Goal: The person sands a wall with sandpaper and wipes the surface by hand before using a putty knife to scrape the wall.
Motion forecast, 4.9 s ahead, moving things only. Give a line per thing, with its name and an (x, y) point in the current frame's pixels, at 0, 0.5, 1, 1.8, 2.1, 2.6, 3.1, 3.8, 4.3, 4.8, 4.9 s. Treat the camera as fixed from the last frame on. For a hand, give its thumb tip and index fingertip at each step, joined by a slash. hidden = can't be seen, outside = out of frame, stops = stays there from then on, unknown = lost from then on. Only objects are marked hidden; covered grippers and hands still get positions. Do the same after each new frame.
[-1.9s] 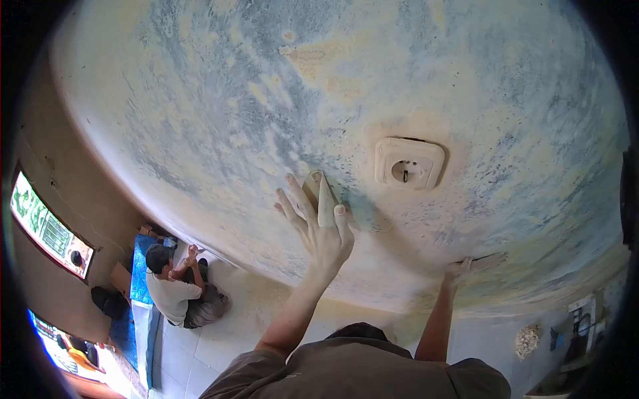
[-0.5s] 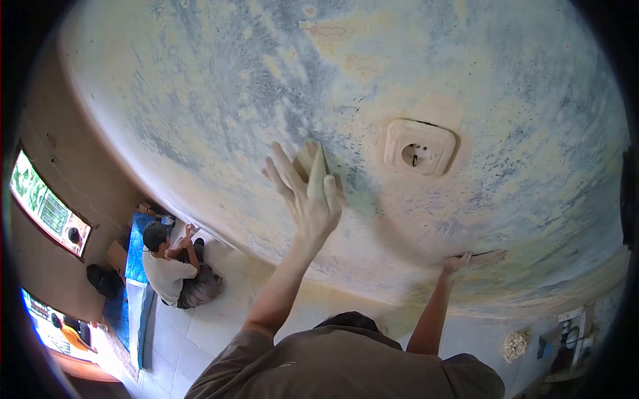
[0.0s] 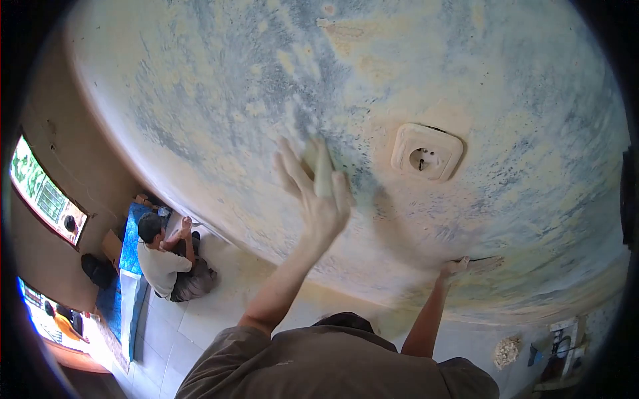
folded piece of sandpaper: (316, 163) (326, 168) (313, 151) (322, 171) (316, 158) (324, 170) (310, 147) (306, 143) (317, 161) (324, 167) (303, 142)
left hand: (336, 170)/(324, 143) (341, 174)/(326, 148) (335, 162)/(318, 135) (345, 180)/(327, 151) (342, 175)/(324, 143) (340, 179)/(323, 149) (332, 162)/(316, 134) (329, 159)/(315, 131) (337, 168)/(323, 141) (339, 177)/(324, 146) (330, 158)/(315, 125)

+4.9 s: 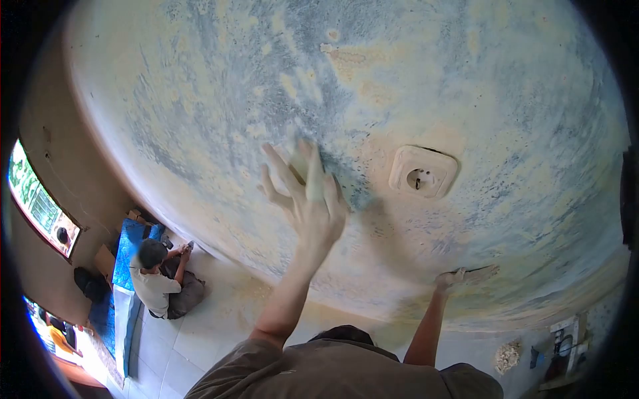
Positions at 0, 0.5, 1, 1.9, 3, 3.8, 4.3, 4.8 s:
folded piece of sandpaper: (305, 165) (319, 182) (328, 195) (309, 172) (321, 194) (319, 181) (312, 178) (309, 177)
left hand: (331, 179)/(315, 147) (335, 192)/(324, 163) (339, 207)/(329, 177) (331, 185)/(317, 153) (340, 200)/(322, 172) (337, 190)/(320, 160) (336, 191)/(320, 162) (329, 186)/(313, 157)

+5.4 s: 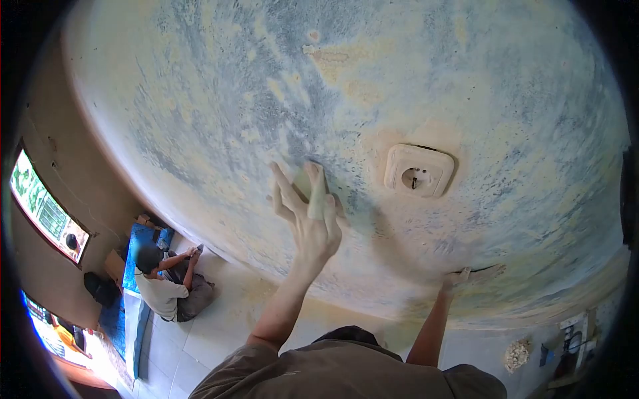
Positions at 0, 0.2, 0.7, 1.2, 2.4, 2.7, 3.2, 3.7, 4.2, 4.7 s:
folded piece of sandpaper: (308, 185) (311, 184) (322, 189) (294, 160) (333, 212) (264, 121) (278, 126) (281, 127) (318, 183) (336, 225)
left hand: (322, 195)/(308, 164) (334, 198)/(320, 167) (346, 200)/(325, 171) (322, 167)/(293, 139) (352, 218)/(326, 194) (300, 128)/(256, 102) (317, 141)/(278, 111) (320, 142)/(280, 109) (341, 189)/(316, 159) (351, 234)/(338, 208)

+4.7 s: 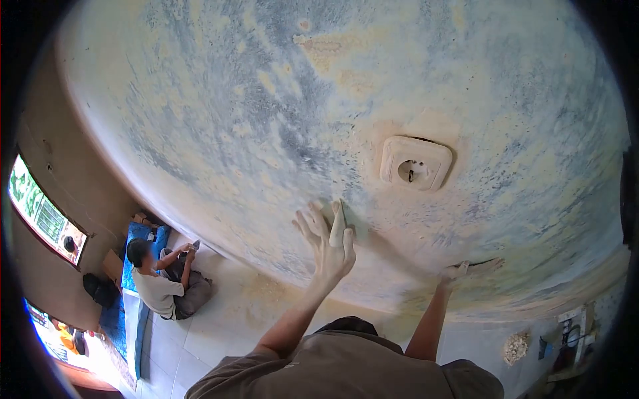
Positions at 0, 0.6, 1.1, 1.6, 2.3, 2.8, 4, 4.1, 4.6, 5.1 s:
folded piece of sandpaper: (332, 219) (316, 201) (317, 214) (319, 204) (323, 219) (321, 212) (288, 177) (285, 174) (276, 171) (295, 174)
left hand: (346, 229)/(333, 202) (337, 209)/(319, 179) (336, 223)/(319, 197) (341, 214)/(324, 187) (341, 226)/(323, 202) (341, 216)/(320, 190) unknown

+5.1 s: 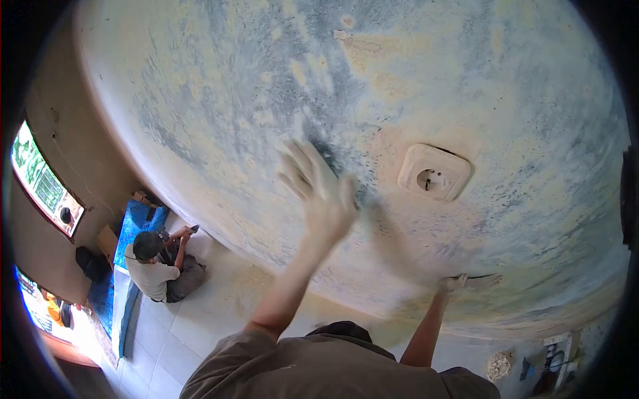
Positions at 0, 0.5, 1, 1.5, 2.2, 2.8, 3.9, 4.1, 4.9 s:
folded piece of sandpaper: (313, 170) (330, 185) (332, 180) (333, 169) (286, 103) (293, 119) (271, 98) (282, 127) (298, 175)
left hand: (344, 176)/(308, 148) (352, 190)/(321, 161) (358, 182)/(328, 151) (359, 174)/(334, 140) (338, 118)/(298, 79) (338, 125)/(304, 85) (308, 104)/(276, 68) (317, 130)/(287, 93) (322, 177)/(304, 147)
right hand: (460, 272)/(461, 263) (465, 275)/(461, 264) (467, 274)/(461, 268) (474, 275)/(471, 264) (466, 273)/(462, 261) (468, 274)/(465, 263) (479, 276)/(480, 269) (473, 275)/(475, 267) (466, 273)/(475, 269)

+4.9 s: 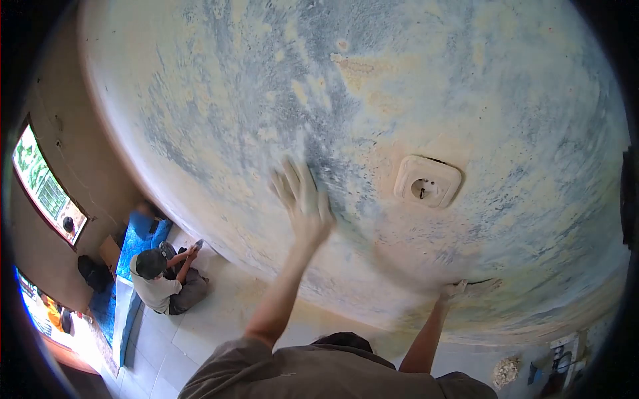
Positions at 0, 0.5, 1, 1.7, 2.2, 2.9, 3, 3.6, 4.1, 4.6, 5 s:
folded piece of sandpaper: (300, 188) (337, 299) (349, 312) (353, 336) (382, 355) (416, 315) (420, 313) (449, 288) (440, 299) (435, 299) (435, 300)
left hand: (323, 189)/(305, 161) (341, 303)/(347, 293) (352, 312)/(356, 308) (351, 333)/(346, 330) (326, 289)/(311, 256) (331, 173)/(301, 132) (326, 163)/(291, 122) (322, 167)/(288, 124) stops
right hand: (466, 279)/(475, 275) (463, 284)/(489, 280) (374, 319)/(375, 306) (364, 333)/(356, 329) (379, 361)/(380, 352) (415, 317)/(419, 307) (419, 315)/(422, 303) (440, 293)/(446, 283) (430, 304)/(439, 294) (425, 306)/(435, 297) (423, 308)/(435, 299)

